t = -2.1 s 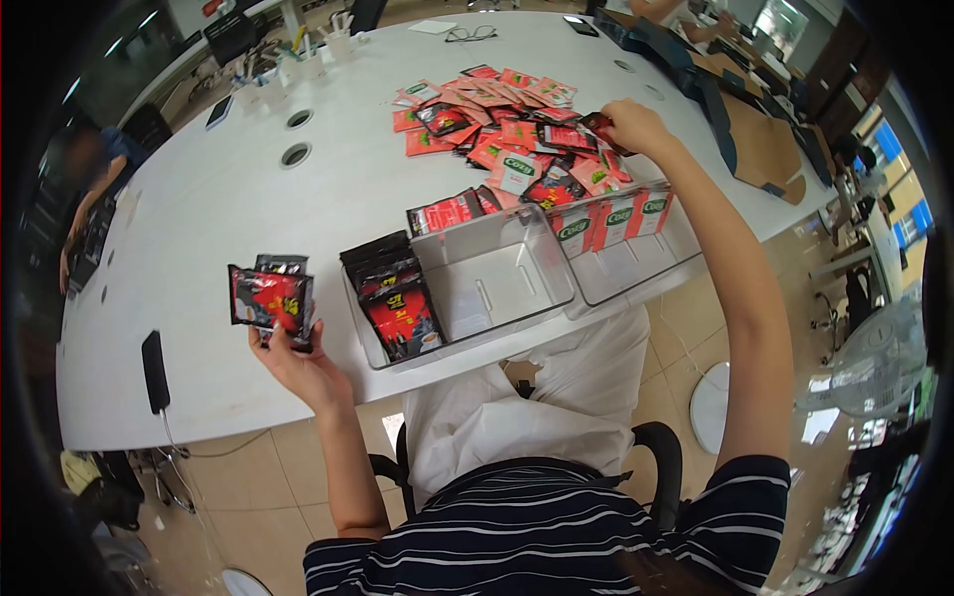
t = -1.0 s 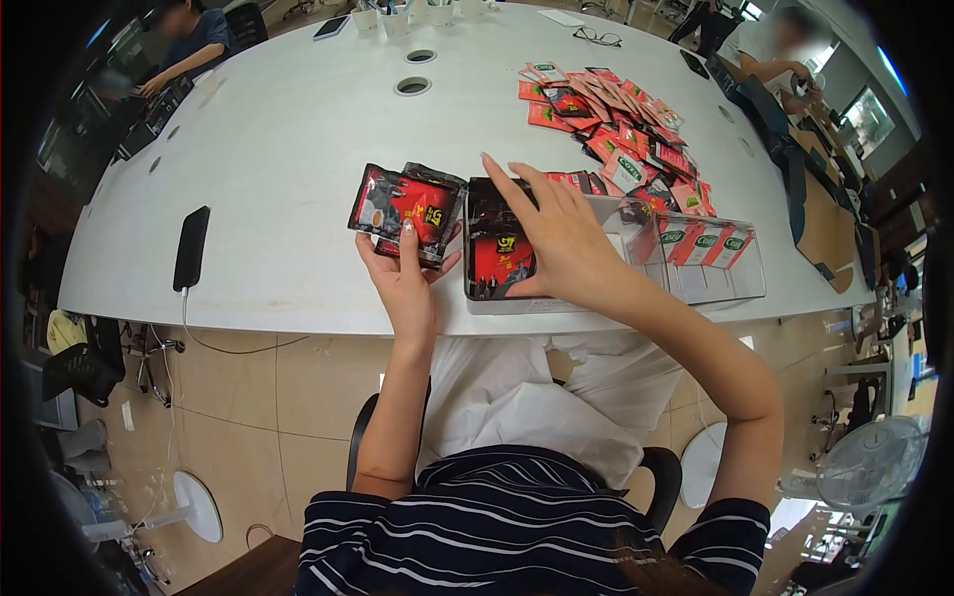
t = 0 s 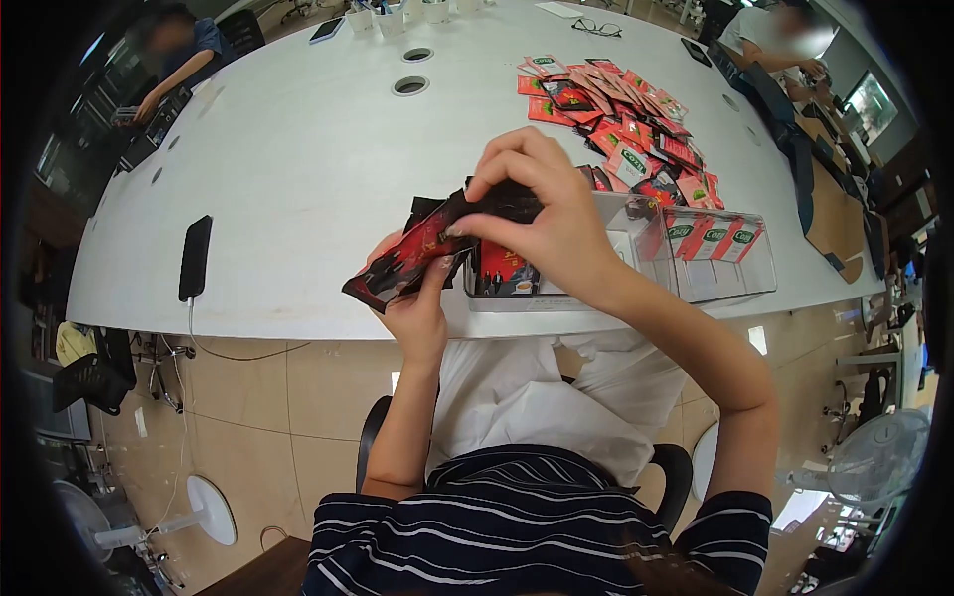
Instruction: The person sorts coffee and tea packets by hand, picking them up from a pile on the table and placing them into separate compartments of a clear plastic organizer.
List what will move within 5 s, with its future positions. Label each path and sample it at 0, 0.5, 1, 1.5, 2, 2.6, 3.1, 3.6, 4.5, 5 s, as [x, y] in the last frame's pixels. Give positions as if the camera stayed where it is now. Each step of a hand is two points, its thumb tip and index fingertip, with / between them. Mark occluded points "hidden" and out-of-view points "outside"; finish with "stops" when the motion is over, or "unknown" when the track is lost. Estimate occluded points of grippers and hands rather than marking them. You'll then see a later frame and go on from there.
black and red coffee packet: [410, 255] [424, 239] [503, 260] [502, 261] [503, 256] [491, 269] hidden hidden hidden hidden
black and red coffee packet: [431, 213] [425, 256] [416, 223] [430, 217] [431, 217] [444, 237] [525, 245] [515, 262] [510, 265] [506, 262]
left hand: [441, 256]/[400, 233] [440, 249]/[399, 226] [417, 239]/[383, 216] [432, 230]/[401, 202] [440, 233]/[405, 205] [446, 253]/[417, 233] [449, 260]/[420, 209] [539, 327]/[447, 183] [541, 306]/[451, 184] [539, 305]/[461, 184]
right hand: [471, 227]/[480, 188] [472, 217]/[485, 190] [513, 268]/[499, 217] [516, 287]/[506, 149] [516, 283]/[505, 147] [482, 248]/[478, 188] [545, 247]/[549, 214] [523, 284]/[547, 149] [527, 285]/[526, 145] [514, 287]/[512, 146]

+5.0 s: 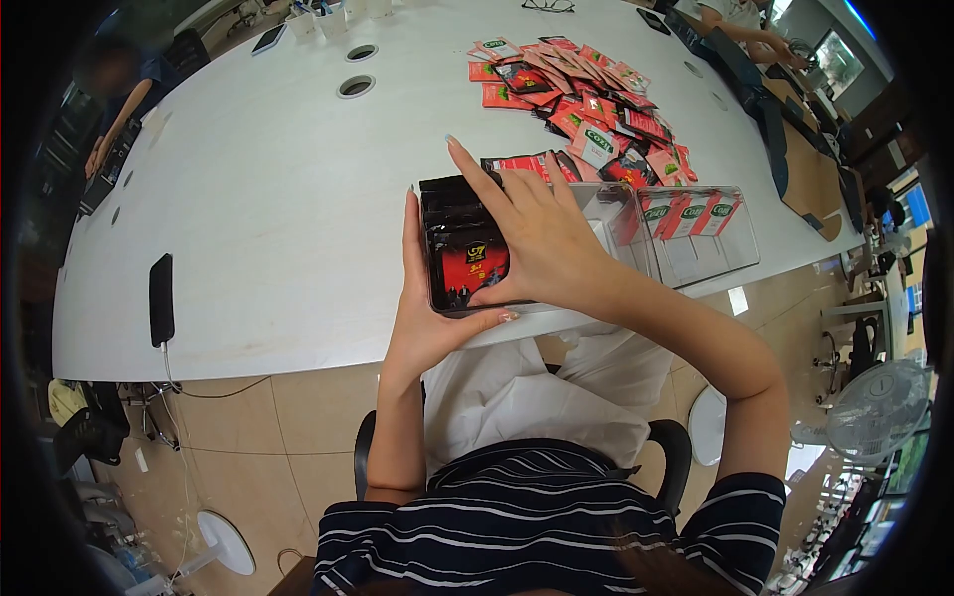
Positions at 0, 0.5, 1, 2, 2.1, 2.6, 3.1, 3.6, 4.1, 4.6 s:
pink Cozy tea packet: [593, 146] [593, 146] [593, 146] [593, 146] [593, 146] [596, 147] [586, 156] [591, 143] [651, 153] [672, 155]
left hand: [513, 314]/[413, 194] [520, 315]/[407, 195] [528, 313]/[416, 193] [446, 150]/[449, 135] [472, 135]/[474, 122] [592, 152]/[608, 131] [584, 172]/[578, 146] [588, 160]/[595, 128] [657, 153]/[646, 146] [677, 155]/[668, 141]
right hand: [485, 295]/[464, 147] [577, 219]/[602, 115] [778, 238]/[769, 213] [773, 238]/[753, 211] stops

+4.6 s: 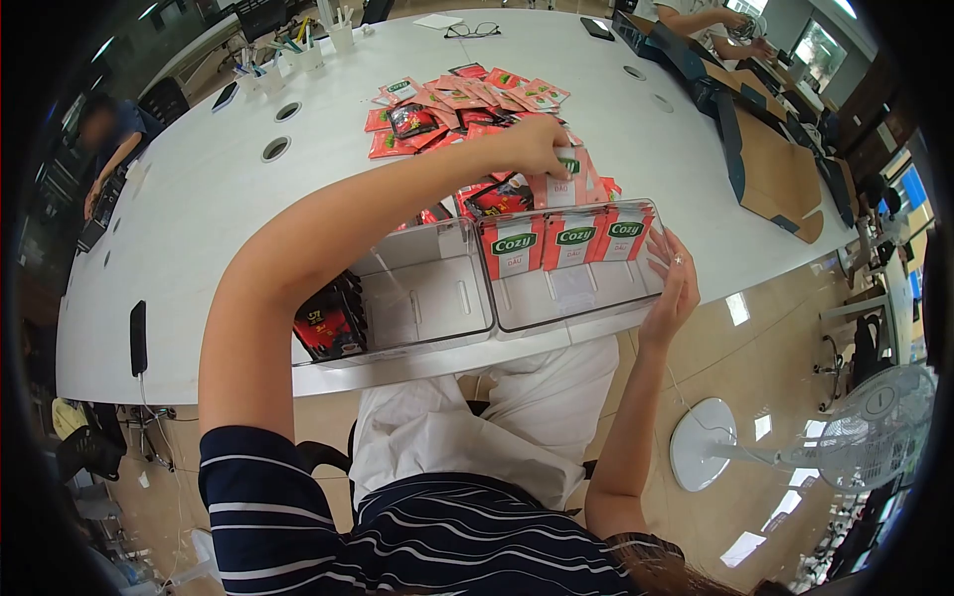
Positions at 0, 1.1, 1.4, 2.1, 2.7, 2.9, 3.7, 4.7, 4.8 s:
pink Cozy tea packet: [560, 176] [579, 271] [520, 267] [508, 253] stops
pink Cozy tea packet: hidden [453, 362] [461, 338] [464, 342] [490, 341] [598, 288] [615, 238] [565, 244] [568, 243]
pink Cozy tea packet: hidden [440, 409] [453, 374] [452, 388] [459, 368] [457, 302] [467, 289] [472, 264] [480, 264]
left hand: [563, 174]/[555, 160] [420, 387]/[416, 387] [432, 362]/[427, 348] [427, 367]/[437, 363] [430, 348]/[445, 330] [396, 288]/[415, 271] [411, 302]/[433, 280] [440, 290]/[440, 260] [440, 292]/[446, 266]
right hand: [682, 259]/[670, 231] [608, 279]/[608, 276] [531, 271]/[536, 257] [520, 262]/[514, 213] [550, 355]/[526, 327] [625, 305]/[616, 279] [610, 249]/[606, 236] [569, 248]/[572, 206] [546, 272]/[551, 229]

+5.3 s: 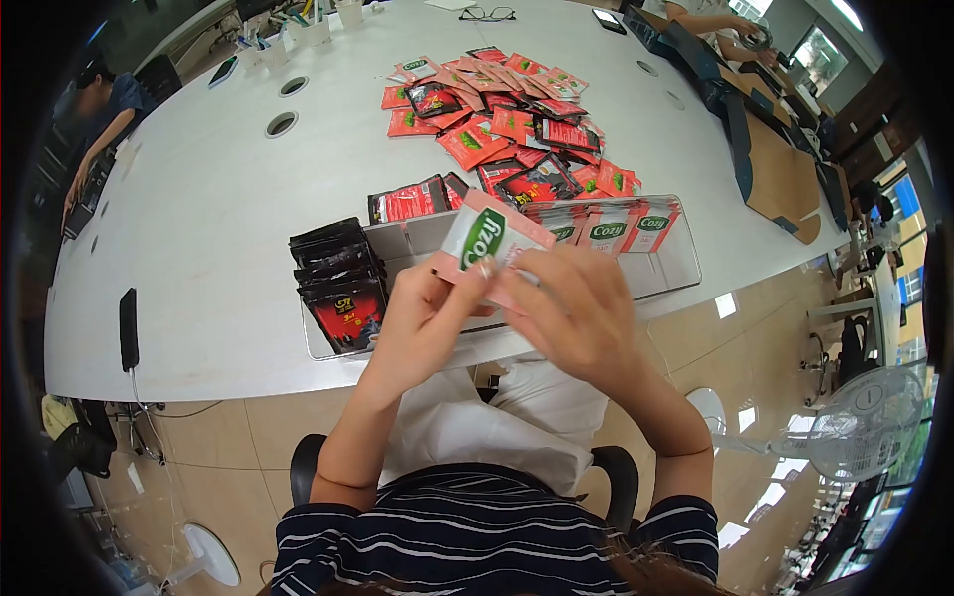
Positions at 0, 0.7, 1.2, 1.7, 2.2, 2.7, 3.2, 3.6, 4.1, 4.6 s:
pink Cozy tea packet: [492, 246] [674, 235] [654, 236] stops
black and red coffee packet: [434, 100] [434, 100] [434, 100] [434, 100] [434, 100] [434, 100] [434, 100] [434, 96] [428, 171] [431, 162]
black and red coffee packet: [408, 203] [408, 203] [408, 203] [408, 203] [408, 203] [408, 203] [408, 203] [408, 203] [408, 203] [444, 189]
left hand: [480, 273]/[494, 260] [515, 315]/[531, 264] [517, 305]/[530, 267] [515, 306]/[528, 268] [513, 308]/[529, 266] [397, 323]/[410, 289] [390, 127]/[416, 102] [412, 114]/[435, 86] [406, 218]/[435, 172] [417, 200]/[444, 154]
right hand: [516, 302]/[516, 278] [671, 239]/[688, 219] [663, 235]/[673, 216] [622, 280]/[621, 257] [710, 235]/[689, 231] [713, 234]/[699, 224] [706, 234]/[695, 227] stops

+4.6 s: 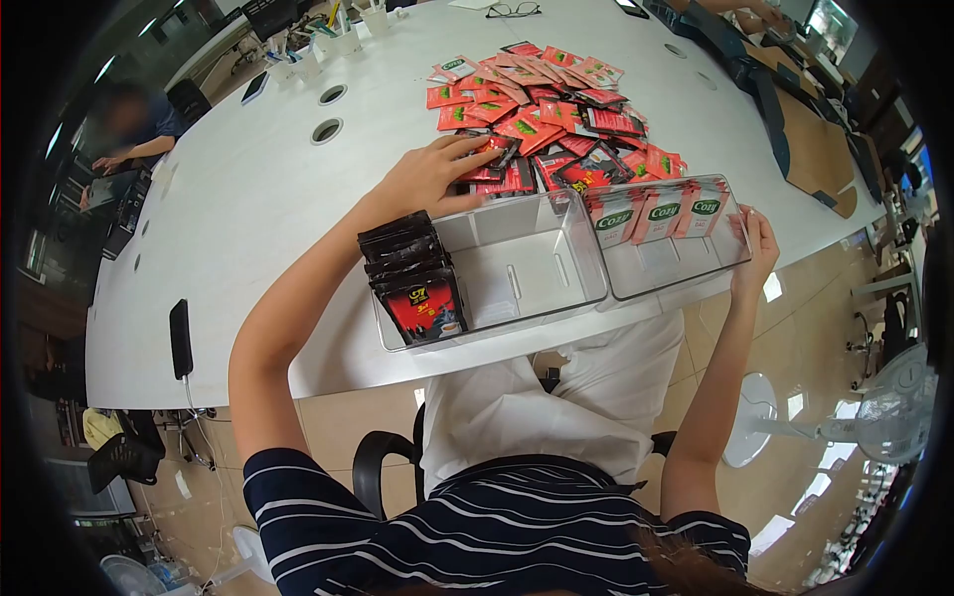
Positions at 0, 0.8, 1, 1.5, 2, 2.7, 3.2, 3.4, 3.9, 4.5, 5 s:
black and red coffee packet: [489, 155] [501, 150] [496, 130] hidden hidden [562, 80] [501, 303] [514, 338] [491, 248] [457, 225] [428, 230]
black and red coffee packet: hidden hidden hidden hidden hidden hidden [552, 368] [540, 395] [322, 351] [332, 323] [317, 336]
black and red coffee packet: [502, 180] [509, 167] hidden hidden hidden [582, 49] [561, 249] [542, 276] [307, 311] [331, 286] [316, 302]
left hand: [477, 193]/[499, 146] [471, 169]/[502, 135] [459, 141]/[493, 107] [555, 87]/[579, 68] [581, 116]/[612, 91] [557, 91]/[547, 74] [526, 346]/[547, 330] [526, 374]/[541, 358] [307, 360]/[301, 346] [314, 331]/[309, 315] [300, 348]/[294, 328]
right hand: [752, 214]/[742, 208] [754, 214]/[743, 207] [754, 214]/[742, 207] [756, 216]/[744, 209] [758, 216]/[746, 209] [774, 230]/[763, 218] [539, 331]/[592, 249] [537, 357]/[568, 280] [527, 239]/[515, 191] [475, 232]/[464, 193] [454, 234]/[428, 193]

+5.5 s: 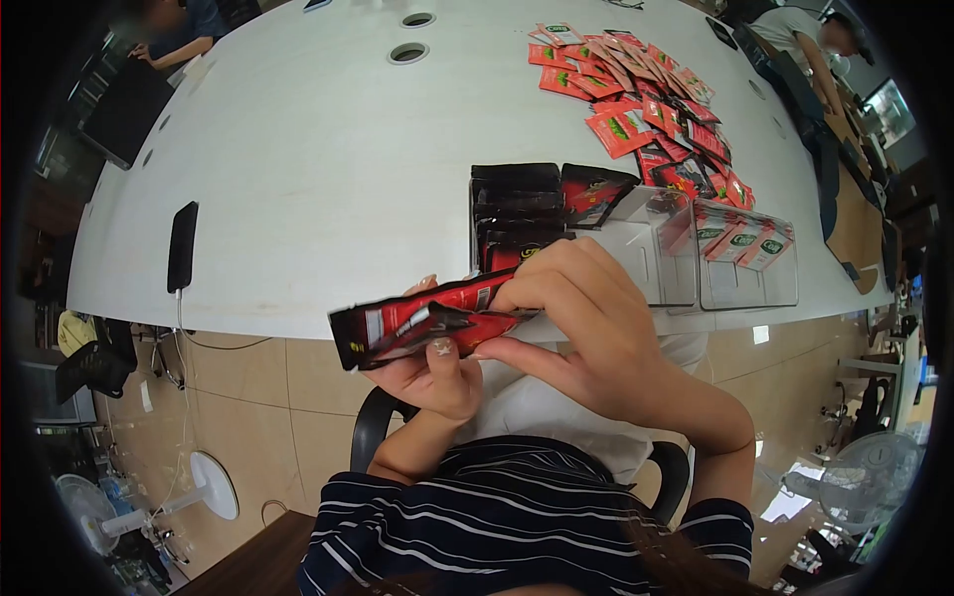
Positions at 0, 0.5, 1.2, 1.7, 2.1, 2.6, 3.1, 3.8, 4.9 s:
black and red coffee packet: [447, 328] [675, 212] [597, 201] [598, 197] hidden hidden hidden hidden hidden
black and red coffee packet: [402, 319] [370, 251] [452, 274] [470, 297] [659, 209] [598, 206] [596, 212] stops
left hand: [426, 342]/[366, 296] [385, 262]/[316, 246] [458, 266]/[448, 274] [488, 304]/[481, 304] [466, 366]/[473, 390] outside outside unknown
right hand: [507, 354]/[513, 307] [692, 223]/[724, 176] [611, 207]/[622, 180] [563, 295]/[595, 283] [715, 218]/[723, 211] [609, 216]/[623, 198] [625, 228]/[644, 182] [835, 269]/[815, 244] [817, 258]/[793, 243]

